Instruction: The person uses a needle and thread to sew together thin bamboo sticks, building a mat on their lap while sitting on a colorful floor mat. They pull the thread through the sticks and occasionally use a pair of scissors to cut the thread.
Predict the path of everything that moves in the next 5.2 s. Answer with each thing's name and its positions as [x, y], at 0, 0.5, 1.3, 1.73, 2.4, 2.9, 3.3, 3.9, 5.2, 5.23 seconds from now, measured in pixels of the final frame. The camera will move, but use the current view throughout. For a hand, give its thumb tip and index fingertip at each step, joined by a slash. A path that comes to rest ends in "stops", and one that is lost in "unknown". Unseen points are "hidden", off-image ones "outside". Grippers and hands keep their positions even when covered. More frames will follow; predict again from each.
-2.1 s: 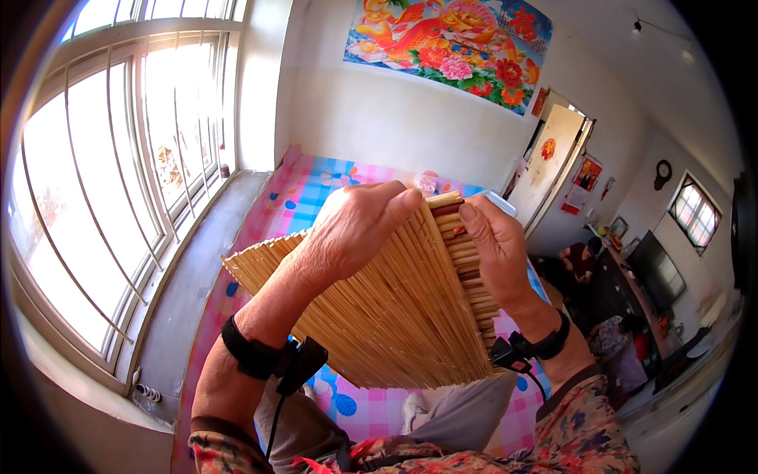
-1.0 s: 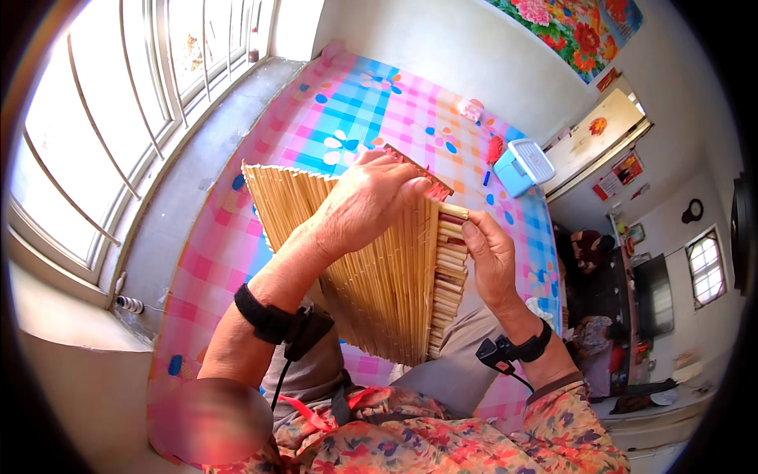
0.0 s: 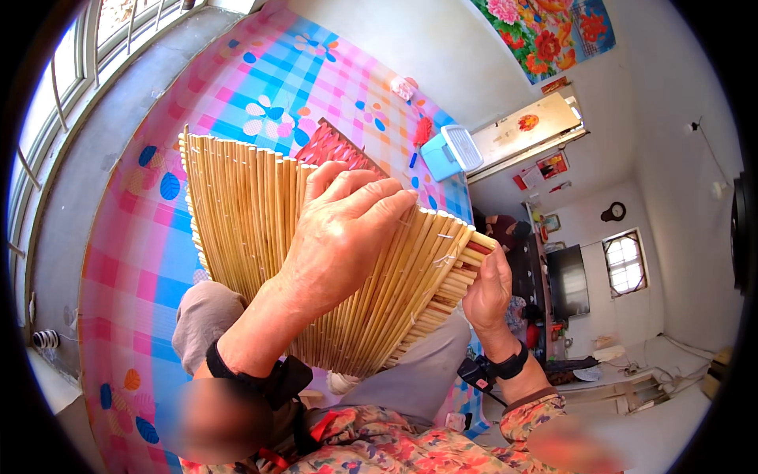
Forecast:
bamboo stick mat: [326, 243] [335, 296] [349, 375] [333, 352] [345, 357] [344, 359] [348, 335] [388, 347] [340, 328] [339, 330]
metal needle with white thread: hidden [448, 270] [374, 421] hidden hidden hidden hidden hidden hidden hidden
left hand: [393, 215]/[406, 195] [426, 264]/[402, 256] [396, 434]/[346, 395] [401, 412]/[357, 388] [396, 468]/[372, 445] [393, 463]/[367, 445] [395, 447]/[375, 434] [439, 428]/[396, 402] [369, 418]/[366, 411] [370, 418]/[367, 412]
right hand: [488, 257]/[470, 233] [481, 303]/[442, 284] [386, 417]/[377, 412] [381, 420]/[368, 423] [381, 433]/[372, 423] [387, 436]/[380, 428] [383, 424]/[379, 414] [399, 413]/[389, 404] [397, 404]/[390, 402] [398, 404]/[391, 402]

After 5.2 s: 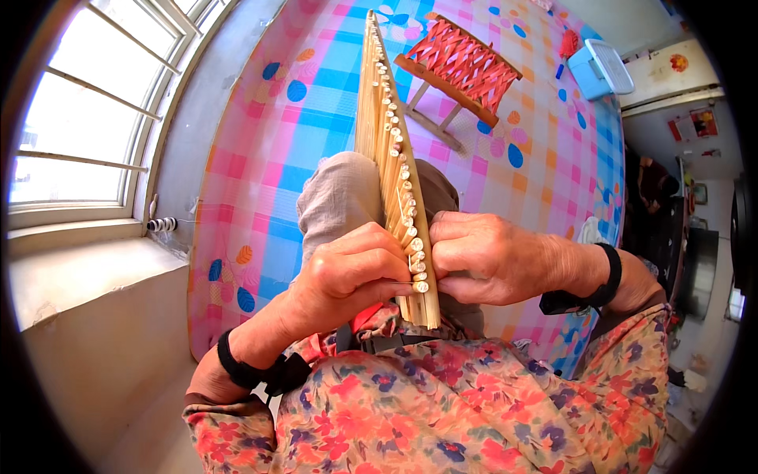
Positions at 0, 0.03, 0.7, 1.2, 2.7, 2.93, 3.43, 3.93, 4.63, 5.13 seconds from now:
bamboo stick mat: [397, 178] [396, 180] [397, 190] [399, 186] [412, 189] [403, 193] [385, 188] [376, 186] [380, 187] [384, 189]
metal needle with white thread: hidden hidden [387, 282] [383, 280] [552, 207] [526, 214] [402, 304] [386, 309] [396, 308] [405, 300]
left hand: [407, 290]/[403, 279] [408, 290]/[403, 279] [426, 321]/[409, 295] [403, 323]/[426, 311] [360, 259]/[406, 243] [367, 271]/[393, 258] [343, 277]/[373, 265] [335, 284]/[365, 266] [340, 290]/[373, 269] [355, 293]/[385, 268]
right hand: [443, 286]/[433, 278] [444, 286]/[434, 278] [438, 285]/[445, 271] [437, 285]/[441, 273] [554, 213]/[536, 217] [537, 235]/[525, 232] [434, 326]/[417, 308] [425, 337]/[403, 311] [435, 331]/[410, 312] [455, 298]/[434, 298]

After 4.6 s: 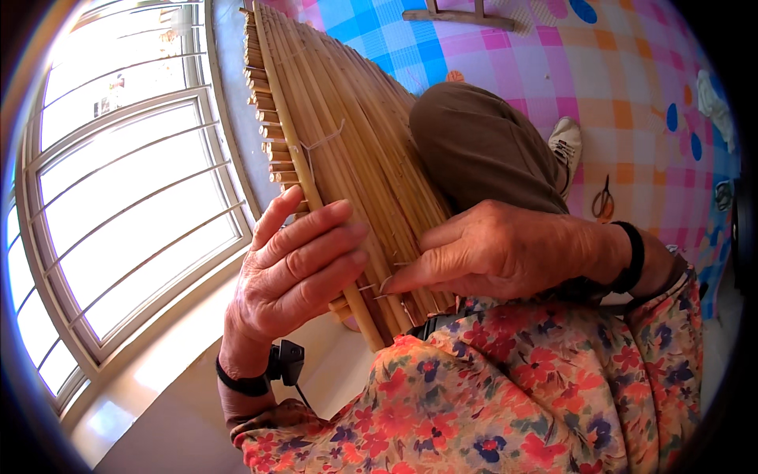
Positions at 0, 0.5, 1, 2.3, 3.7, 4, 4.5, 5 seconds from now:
bamboo stick mat: [346, 172] [339, 180] [349, 148] [382, 135] stops
left hand: [350, 274]/[355, 257] [355, 278]/[364, 254] [416, 234]/[423, 203] [457, 204]/[478, 169] [454, 196]/[473, 173] [455, 197]/[468, 178] [453, 210]/[449, 178] [454, 206]/[455, 181]
right hand: [441, 298]/[398, 289] [449, 264]/[423, 268] [498, 213]/[460, 218] [532, 182]/[514, 177] [514, 180]/[492, 177] [509, 184]/[489, 179] [514, 183]/[495, 171] [537, 172]/[508, 170]

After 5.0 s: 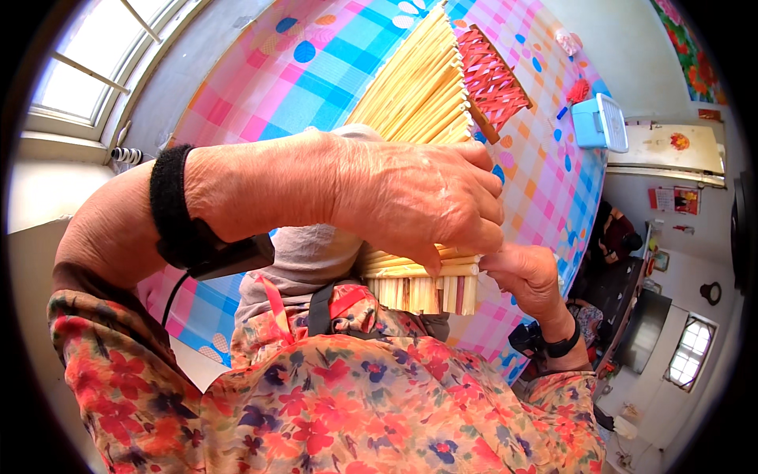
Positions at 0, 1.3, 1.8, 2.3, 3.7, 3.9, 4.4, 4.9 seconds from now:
bamboo stick mat: [417, 166] [419, 172] [421, 170] [427, 170] [407, 186] [430, 183] [457, 178] [436, 162]
left hand: [435, 268]/[466, 252] [440, 269]/[471, 258] [445, 272]/[478, 254] [445, 262]/[486, 238] [437, 214]/[472, 181] [494, 180]/[515, 142] [573, 145]/[576, 116] [576, 100]/[558, 85]
right hand: [487, 276]/[475, 264] [485, 274]/[480, 267] [481, 273]/[477, 266] [489, 280]/[487, 267] [468, 262]/[494, 216] [522, 224]/[536, 195] [594, 196]/[598, 177] [577, 141]/[582, 125]

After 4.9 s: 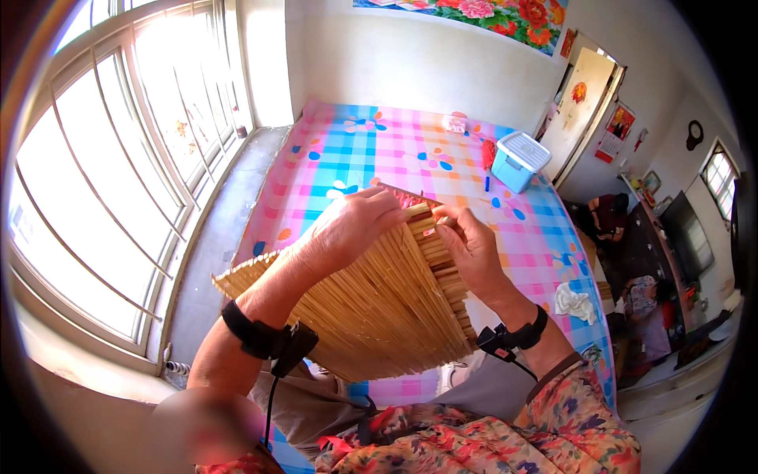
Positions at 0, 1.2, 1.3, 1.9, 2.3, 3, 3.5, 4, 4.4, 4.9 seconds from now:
bamboo stick mat: [367, 302] [391, 302] [385, 305] [393, 311] [406, 295] [395, 285] [399, 281] stops
metal needle with white thread: hidden hidden [444, 252] [432, 236] [426, 236] [416, 235] hidden hidden hidden hidden
left hand: [404, 219]/[397, 217] [421, 206]/[407, 207] [389, 194]/[376, 199] [399, 246]/[392, 239] [406, 256]/[388, 232] [369, 245]/[366, 234] [375, 244]/[371, 235] [375, 246]/[371, 235] [376, 246]/[373, 237] [381, 249]/[374, 240]
right hand: [438, 229]/[437, 216] [447, 241]/[442, 227] [455, 265]/[451, 257] [442, 237]/[433, 234] [451, 235]/[439, 233] [424, 243]/[425, 233] [409, 251]/[407, 241] [408, 250]/[404, 241] [410, 249]/[405, 241] [416, 250]/[410, 245]

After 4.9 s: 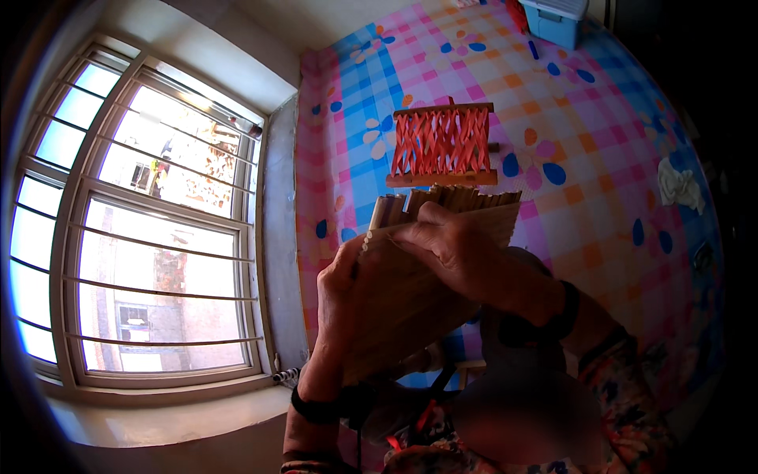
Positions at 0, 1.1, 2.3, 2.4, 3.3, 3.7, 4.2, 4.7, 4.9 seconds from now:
bamboo stick mat: [417, 278] [473, 328] [482, 321] [480, 322] [469, 324] [464, 320] [467, 321] [479, 355] [468, 372]
metal needle with white thread: hidden [515, 318] [532, 322] [531, 320] [532, 330] hidden hidden hidden hidden
left hand: [374, 252]/[368, 237] [495, 326]/[476, 319] [509, 324]/[487, 319] [510, 324]/[488, 317] [513, 334]/[490, 319] [508, 334]/[491, 314] [515, 350]/[503, 319] [496, 419]/[497, 397] [488, 453]/[495, 441]
right hand: [411, 246]/[404, 237] [523, 330]/[517, 312] [549, 337]/[539, 325] [548, 336]/[539, 323] [546, 332]/[534, 320] [543, 328]/[530, 317] [544, 334]/[533, 323] [622, 297]/[570, 295] [614, 321]/[571, 314]

